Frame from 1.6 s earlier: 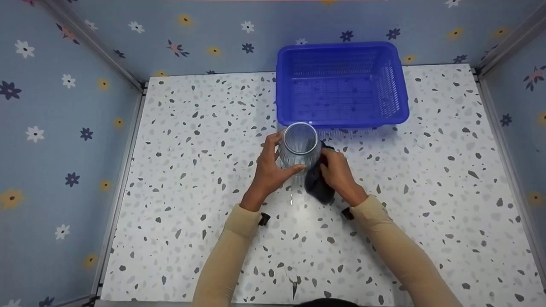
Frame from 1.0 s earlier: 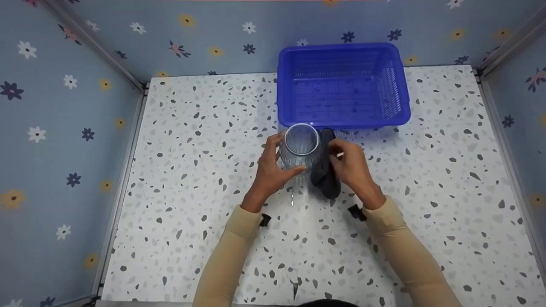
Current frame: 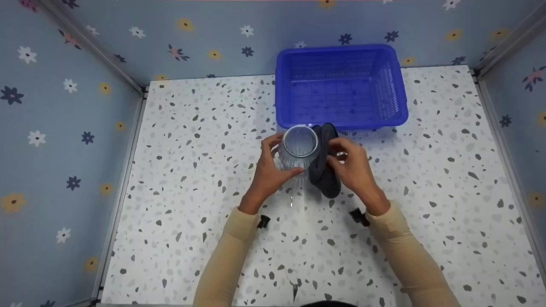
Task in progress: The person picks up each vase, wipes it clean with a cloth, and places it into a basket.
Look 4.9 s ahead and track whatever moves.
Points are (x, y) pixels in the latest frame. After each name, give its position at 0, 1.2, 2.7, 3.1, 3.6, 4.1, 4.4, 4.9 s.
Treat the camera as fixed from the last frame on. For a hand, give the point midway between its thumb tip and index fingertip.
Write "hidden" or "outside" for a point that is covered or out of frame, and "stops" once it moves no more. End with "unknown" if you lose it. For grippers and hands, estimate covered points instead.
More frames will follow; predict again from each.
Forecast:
dark grey cloth: (323, 162) (321, 157) (319, 179) (322, 169) (320, 161) (322, 165) (318, 178) (320, 173)
right hand: (320, 147) (317, 143) (315, 161) (321, 151) (317, 143) (321, 151) (315, 162) (318, 157)

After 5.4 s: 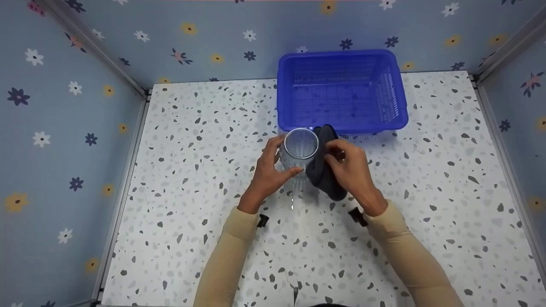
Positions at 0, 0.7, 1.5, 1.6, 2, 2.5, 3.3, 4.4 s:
dark grey cloth: (322, 165) (321, 165) (319, 181) (319, 181) (324, 166) (321, 163) (318, 182) (322, 165)
right hand: (319, 148) (320, 149) (316, 163) (316, 161) (321, 149) (319, 146) (314, 164) (319, 147)

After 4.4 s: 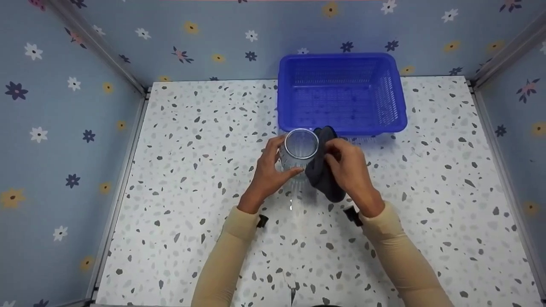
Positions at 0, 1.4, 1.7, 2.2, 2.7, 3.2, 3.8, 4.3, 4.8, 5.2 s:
dark grey cloth: (322, 165) (322, 175) (320, 165) (322, 165) (320, 165) (319, 165) (318, 162) (319, 164) (319, 172) (315, 182)
right hand: (319, 147) (320, 158) (318, 148) (320, 148) (319, 151) (319, 151) (315, 149) (318, 149) (318, 159) (313, 166)

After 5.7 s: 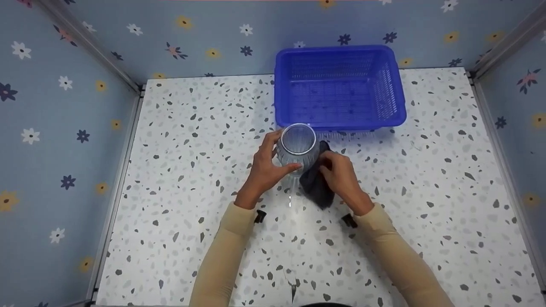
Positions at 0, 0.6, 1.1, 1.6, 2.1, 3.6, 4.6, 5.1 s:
dark grey cloth: (316, 177) (318, 168) (316, 162) (318, 165) (313, 181) (316, 161) (314, 180) (317, 170)
right hand: (314, 160) (317, 151) (313, 145) (318, 150) (311, 161) (315, 143) (311, 161) (316, 150)

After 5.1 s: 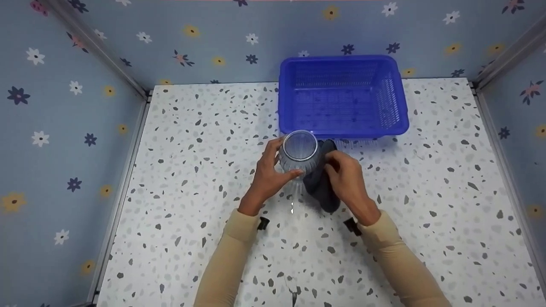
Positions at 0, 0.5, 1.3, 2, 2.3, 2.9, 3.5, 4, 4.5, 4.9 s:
dark grey cloth: (320, 177) (318, 168) (319, 171) (318, 180) (317, 182) (318, 165) (318, 167) (317, 179) (315, 186) (319, 179)

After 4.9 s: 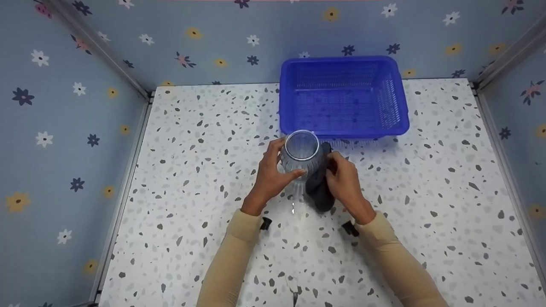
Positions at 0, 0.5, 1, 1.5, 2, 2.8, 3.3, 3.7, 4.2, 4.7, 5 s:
dark grey cloth: (320, 179) (320, 168) (320, 164) (321, 165) (320, 163) (320, 161) (320, 162) (321, 165) (318, 179) stops
right hand: (320, 160) (318, 149) (320, 151) (319, 152) (318, 151) (316, 149) (317, 148) (319, 149) (318, 160) (315, 166) (319, 161)

